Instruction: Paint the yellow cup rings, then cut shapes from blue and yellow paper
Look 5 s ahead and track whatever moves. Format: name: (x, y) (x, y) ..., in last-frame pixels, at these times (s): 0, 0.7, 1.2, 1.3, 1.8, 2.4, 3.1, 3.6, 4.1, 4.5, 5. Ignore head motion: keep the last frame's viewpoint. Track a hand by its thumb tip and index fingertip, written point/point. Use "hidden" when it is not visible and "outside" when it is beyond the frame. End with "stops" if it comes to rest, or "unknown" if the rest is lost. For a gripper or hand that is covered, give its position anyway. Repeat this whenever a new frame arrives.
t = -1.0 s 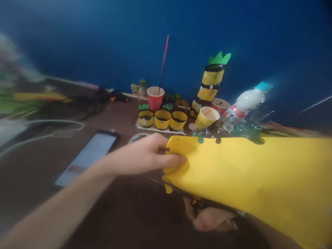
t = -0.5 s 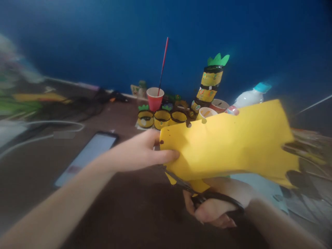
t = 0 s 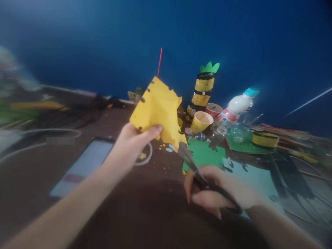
yellow paper sheet: (160, 112) (168, 126) (164, 137) (163, 136) (165, 136) (168, 137) (185, 134) (226, 180) (218, 188) stops
black-handled scissors: (197, 174) (214, 148) (214, 156) (215, 156) (215, 161) (218, 171) (261, 138) (244, 135) (220, 140) (219, 141) (215, 148)
small yellow paper cutout: (175, 147) (191, 152) (190, 155) (189, 156) (189, 158) (189, 161) (217, 147) (216, 135) (198, 149) (196, 152) (194, 155)
left hand: (164, 125)/(163, 121) (180, 145)/(180, 135) (186, 152)/(183, 140) (186, 152)/(182, 140) (189, 153)/(184, 139) (190, 151)/(188, 141) (196, 159)/(194, 154) (214, 170)/(213, 159) (198, 151)/(198, 155) (193, 151)/(192, 155) (191, 156)/(190, 159)
right hand: (190, 199)/(190, 197) (190, 156)/(193, 155) (190, 160)/(194, 160) (189, 160)/(194, 160) (189, 164)/(193, 164) (190, 167)/(191, 167) (217, 148)/(224, 151) (217, 134)/(222, 138) (199, 147)/(203, 151) (199, 152)/(199, 153) (195, 159)/(199, 161)

